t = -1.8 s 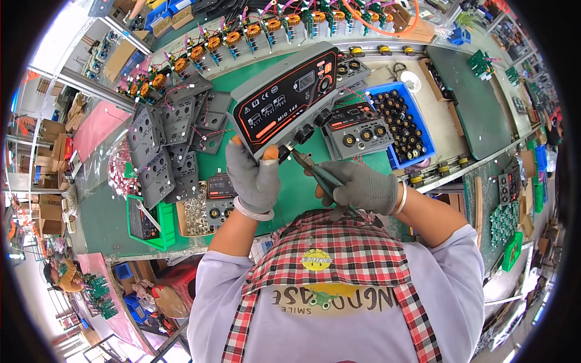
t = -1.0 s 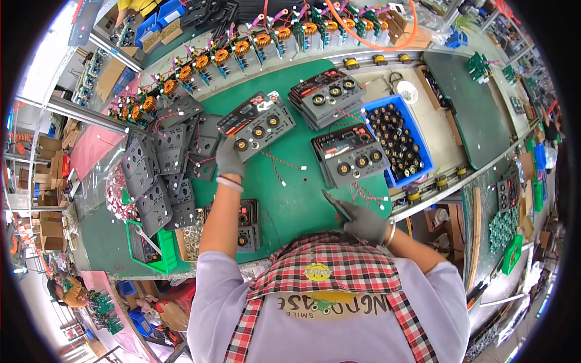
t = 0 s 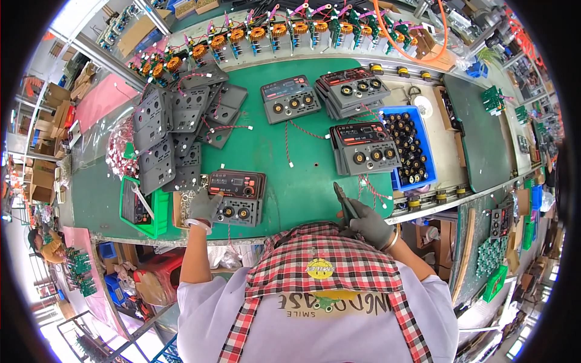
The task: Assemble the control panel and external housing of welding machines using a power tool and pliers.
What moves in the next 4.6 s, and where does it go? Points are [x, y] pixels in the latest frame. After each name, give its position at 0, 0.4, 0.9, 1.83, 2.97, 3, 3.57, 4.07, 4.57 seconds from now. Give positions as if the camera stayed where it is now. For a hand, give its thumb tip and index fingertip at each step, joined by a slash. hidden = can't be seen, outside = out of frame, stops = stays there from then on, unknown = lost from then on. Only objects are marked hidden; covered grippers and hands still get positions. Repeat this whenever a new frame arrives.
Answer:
green-handled pliers: [345, 202] [343, 215] [335, 210] [332, 197] [347, 192] [349, 196] [358, 203] [350, 208] [342, 221]
grey welder control panel: [236, 197] [233, 198] [258, 168] [337, 159] [282, 99] [281, 99] [289, 99] stops
grey welder control panel: hidden hidden [252, 198] [252, 198] [252, 198] [252, 198] [252, 198] [239, 198] [257, 200]
left hand: [220, 193]/[208, 195] [218, 189]/[210, 191] [230, 164]/[230, 159] [291, 164]/[270, 145] [249, 108]/[250, 107] [248, 104]/[247, 103] [260, 101]/[247, 105] [227, 192]/[214, 191] [247, 201]/[229, 199]
right hand: [354, 225]/[341, 204] [349, 239]/[338, 214] [349, 238]/[331, 203] [350, 227]/[331, 186] [352, 216]/[344, 187] [354, 220]/[346, 192] [364, 224]/[354, 203] [357, 227]/[347, 210] [350, 239]/[340, 221]

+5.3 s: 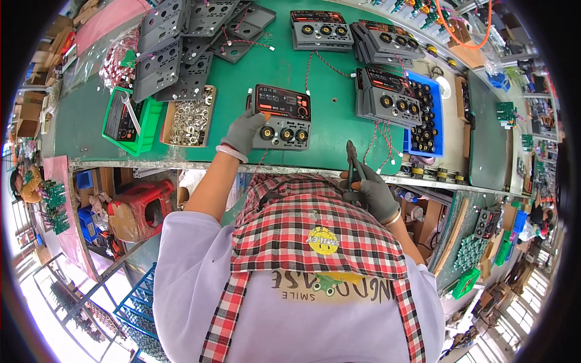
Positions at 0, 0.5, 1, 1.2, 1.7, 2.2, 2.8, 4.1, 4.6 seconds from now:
green-handled pliers: [353, 162] [358, 143] [374, 139] [381, 150] [380, 139] [357, 152] [350, 165] [347, 146] [349, 144]
grey welder control panel: [281, 117] [335, 41] [328, 22] [321, 23] [327, 27] stops
grey welder control panel: hidden [276, 122] [276, 122] [276, 122] [276, 122] [278, 121] [311, 63] [350, 61] [363, 65]
left hand: [264, 114]/[267, 108] [270, 45]/[287, 33] [292, 16]/[292, 7] [297, 14]/[296, 11] [268, 40]/[254, 40] [261, 123]/[256, 123] [262, 65]/[271, 55] [313, 92]/[297, 60] [329, 98]/[310, 68]
right hand: [361, 184]/[350, 163] [362, 177]/[350, 128] [375, 170]/[368, 133] [379, 180]/[374, 146] [383, 172]/[373, 145] [366, 182]/[352, 154] [356, 196]/[345, 160] [354, 183]/[345, 141] [355, 177]/[345, 151]

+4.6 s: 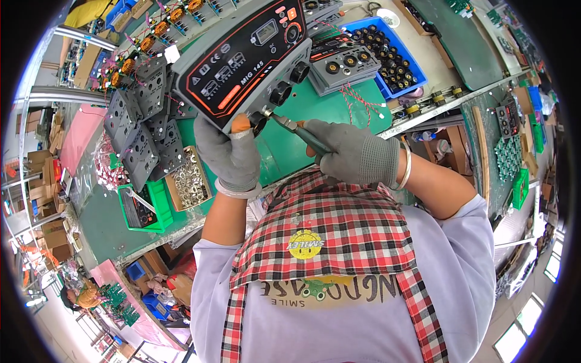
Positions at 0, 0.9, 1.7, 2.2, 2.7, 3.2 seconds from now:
green-handled pliers: [304, 134] [322, 133] [430, 76] [416, 61] stops
grey welder control panel: [247, 70] [284, 53] [262, 86] [358, 53] [454, 147] [492, 190]
left hand: [245, 115]/[222, 99] [257, 106]/[238, 86] [251, 126]/[226, 115] [298, 81]/[296, 75] [421, 134]/[417, 118] [453, 147]/[453, 133]
right hand: [330, 160]/[311, 141] [340, 163]/[327, 152] [427, 83]/[428, 75] [390, 45]/[373, 41] [459, 167]/[452, 147] [487, 206]/[489, 198]

